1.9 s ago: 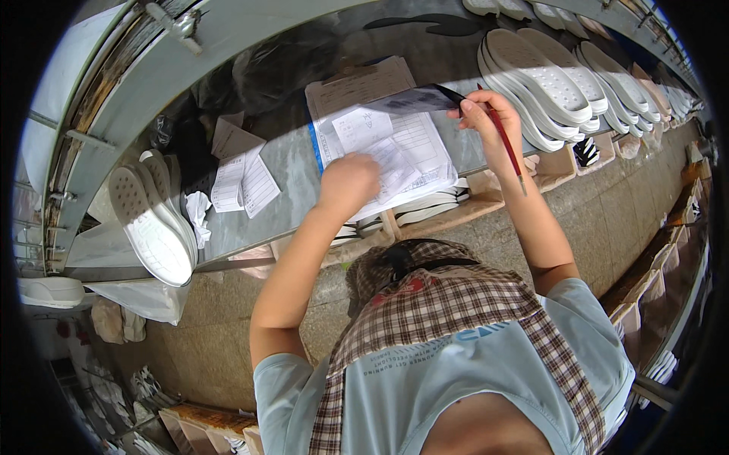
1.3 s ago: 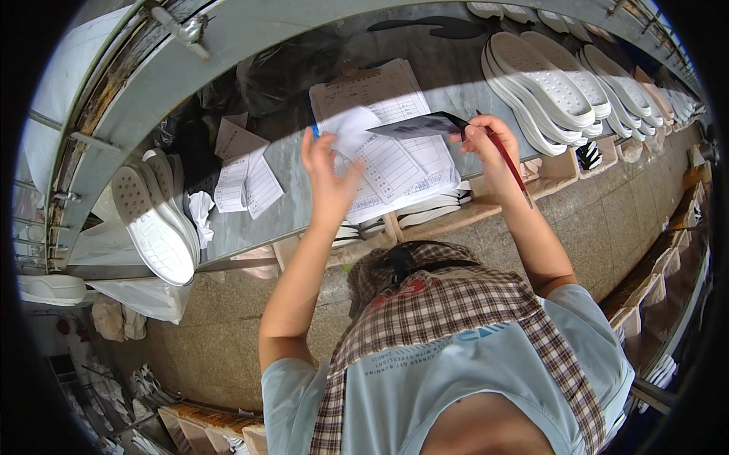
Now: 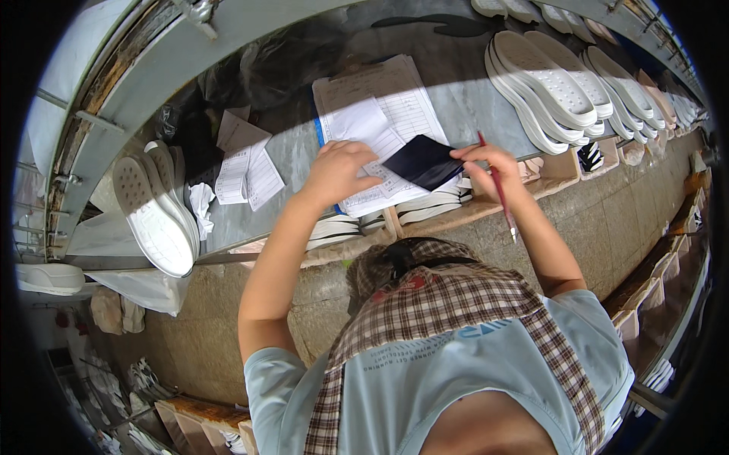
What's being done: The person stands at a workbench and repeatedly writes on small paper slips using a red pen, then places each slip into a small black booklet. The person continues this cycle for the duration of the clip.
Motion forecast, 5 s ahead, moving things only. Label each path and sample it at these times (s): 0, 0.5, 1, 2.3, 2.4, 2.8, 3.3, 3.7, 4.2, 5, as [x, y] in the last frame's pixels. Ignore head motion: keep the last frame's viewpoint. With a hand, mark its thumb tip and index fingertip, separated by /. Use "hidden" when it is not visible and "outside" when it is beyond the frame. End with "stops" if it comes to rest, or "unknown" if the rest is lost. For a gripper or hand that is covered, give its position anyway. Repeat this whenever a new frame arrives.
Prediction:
red pen: [497, 184] [536, 179] [460, 187] [422, 125] [420, 126] [425, 127] [436, 122] [429, 133] [429, 132] [438, 128]
dark carbon paper sheet: [424, 162] [459, 150] [390, 166] [406, 191] stops
small pad of white paper slips: [377, 150] [389, 153] [369, 132] [377, 152] stops
left hand: [373, 172]/[372, 161] [365, 166]/[367, 168] [348, 145]/[350, 140] [384, 171]/[370, 148] stops
right hand: [464, 166]/[463, 160] [504, 155]/[503, 152] [428, 172]/[428, 165] [388, 136]/[402, 139] [390, 137]/[402, 139] [394, 135]/[406, 137] [399, 131]/[412, 135] [395, 142]/[409, 145] [398, 140]/[411, 143] [400, 139]/[413, 141]

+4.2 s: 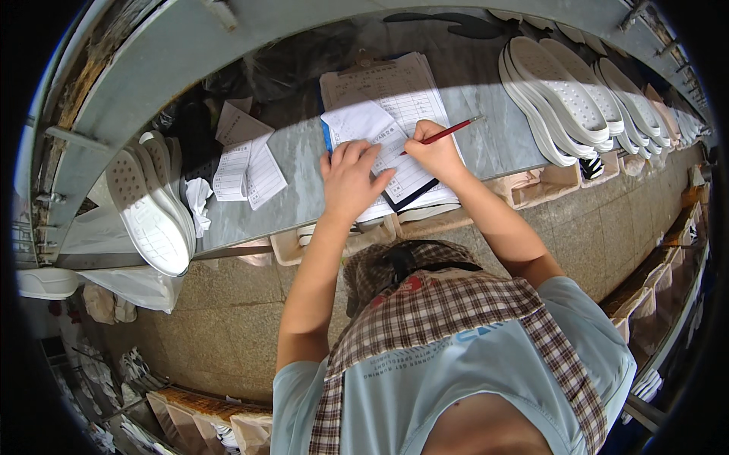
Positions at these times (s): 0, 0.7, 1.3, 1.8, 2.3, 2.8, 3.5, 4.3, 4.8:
red pen: [440, 135] [449, 132] [447, 133] [449, 133] [458, 130] [446, 144] [454, 156] [461, 164] [465, 166]
right hand: [407, 142]/[420, 146] [409, 140]/[423, 144] [410, 141]/[424, 145] [411, 138]/[424, 143] [415, 139]/[427, 144] [410, 149]/[423, 153] [415, 164]/[429, 166] [421, 171]/[436, 173] [425, 169]/[439, 173]

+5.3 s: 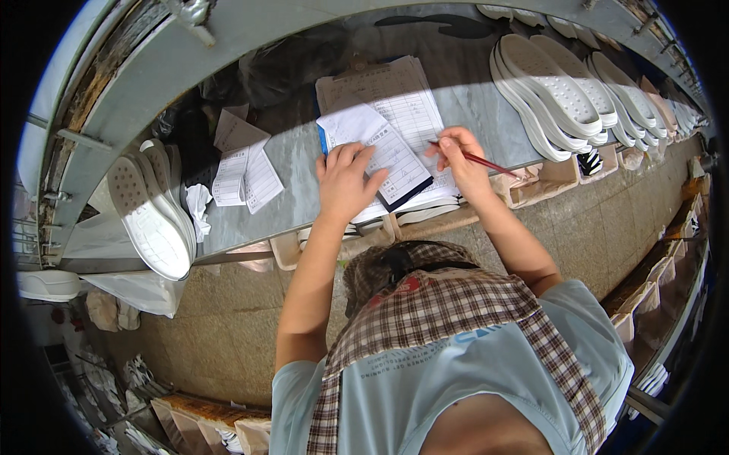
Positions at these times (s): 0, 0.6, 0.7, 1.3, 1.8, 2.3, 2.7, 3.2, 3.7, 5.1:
red pen: [474, 159] [454, 186] [455, 176] [480, 132] [522, 144] [513, 154] [533, 168] [490, 190] [453, 181] [427, 127]
dark carbon paper sheet: [409, 196] [398, 193] [393, 184] [395, 116] [439, 112] [432, 123] [446, 132] [413, 174] [393, 165] [410, 193]
small pad of white paper slips: [383, 155] [380, 154] [379, 151] [393, 162] [383, 155] [387, 151] [396, 157] [376, 147] [370, 135] [380, 152]
left hand: [382, 174]/[370, 152] [360, 164]/[360, 152] [353, 166]/[352, 155] [377, 180]/[373, 178] [352, 149]/[351, 151] [380, 180]/[378, 170] [374, 171]/[374, 175] [352, 142]/[356, 141] [363, 159]/[367, 152] [388, 172]/[373, 148]
right hand: [435, 148]/[436, 150] [423, 181]/[418, 170] [420, 171]/[416, 163] [436, 114]/[431, 109] [483, 118]/[478, 110] [478, 132]/[473, 124] [498, 146]/[493, 136] [455, 180]/[451, 174] [425, 170]/[416, 162] [394, 137]/[407, 138]

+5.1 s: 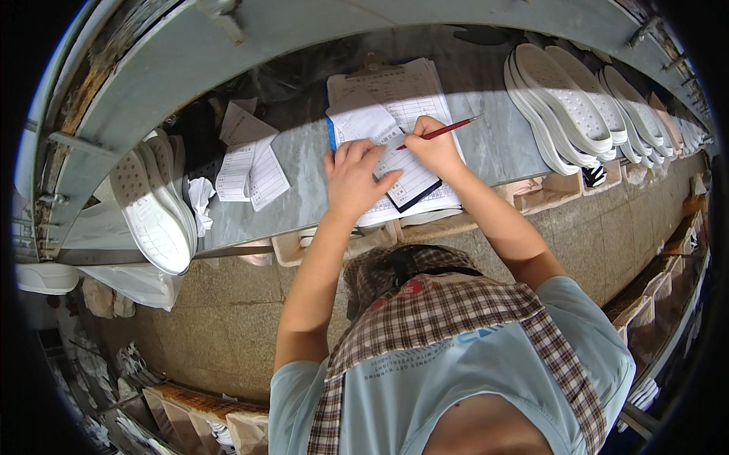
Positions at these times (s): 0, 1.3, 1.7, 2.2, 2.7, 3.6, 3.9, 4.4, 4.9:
red pen: [439, 132] [444, 140] [448, 139] [448, 137] [450, 137] [452, 137] [456, 137] [451, 147] [467, 144]
right hand: [405, 140]/[417, 142] [409, 147]/[423, 150] [411, 146]/[424, 149] [414, 143]/[427, 148] [414, 144]/[428, 148] [416, 142]/[430, 147] [421, 141]/[437, 147] [415, 153]/[429, 157] [426, 151]/[439, 156]

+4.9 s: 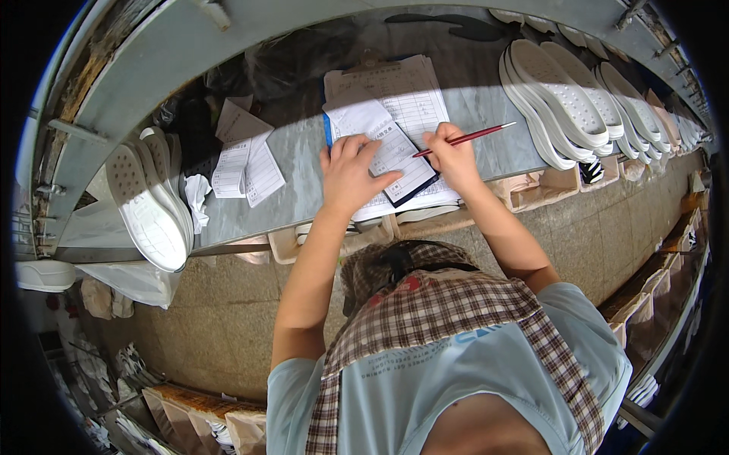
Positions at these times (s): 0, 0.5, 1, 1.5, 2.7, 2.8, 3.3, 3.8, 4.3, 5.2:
red pen: [462, 139] [455, 154] [459, 159] [462, 160] [465, 171] [471, 154] [519, 151] [517, 159] [522, 164] [463, 193]
dark carbon paper sheet: [415, 192] [415, 192] [415, 192] [415, 192] [410, 136] [394, 133] [443, 106] [444, 119] [452, 117] [394, 164]
small pad of white paper slips: [386, 151] [386, 151] [386, 151] [387, 151] [387, 156] [395, 163] [395, 154] [387, 152] [389, 148] [372, 128]
left hand: [395, 177]/[377, 146] [394, 177]/[377, 146] [394, 176]/[377, 146] [396, 177]/[377, 146] [365, 174]/[363, 163] [384, 185]/[381, 174] [378, 174]/[375, 172] [351, 136]/[352, 134] [380, 178]/[380, 167] [357, 141]/[363, 135]
right hand: [422, 146]/[435, 151] [416, 161]/[429, 164] [419, 169]/[433, 171] [423, 167]/[437, 170] [427, 155]/[427, 151] [429, 137]/[428, 133] [487, 121]/[485, 115] [486, 134]/[486, 129] [493, 136]/[492, 129] [432, 178]/[432, 171]

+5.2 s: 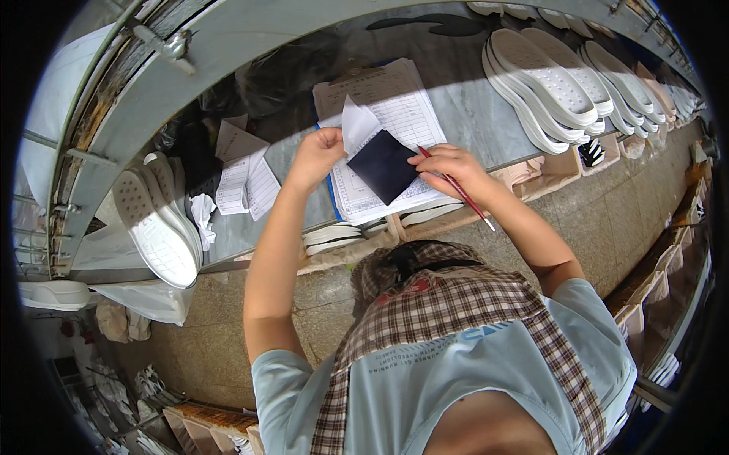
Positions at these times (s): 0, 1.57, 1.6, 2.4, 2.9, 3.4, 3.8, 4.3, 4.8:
red pen: [457, 188] [471, 124] [468, 122] [421, 123] [424, 123] [435, 117] [430, 130] [431, 129] [434, 126]
dark carbon paper sheet: [385, 166] [407, 185] stops
small pad of white paper slips: [362, 134] [375, 148] stops
blue clipboard with forms: [386, 127] [406, 117] [404, 110] stops
left hand: [350, 148]/[355, 142] [383, 169]/[368, 148] [384, 169]/[368, 146] [393, 170]/[369, 139] stops
right hand: [424, 177]/[424, 170] [432, 115]/[432, 115] [429, 110]/[429, 115] [388, 138]/[401, 138] [392, 134]/[405, 136] [399, 129]/[411, 133] [395, 143]/[407, 145] [397, 140]/[409, 142] [398, 138]/[411, 139]

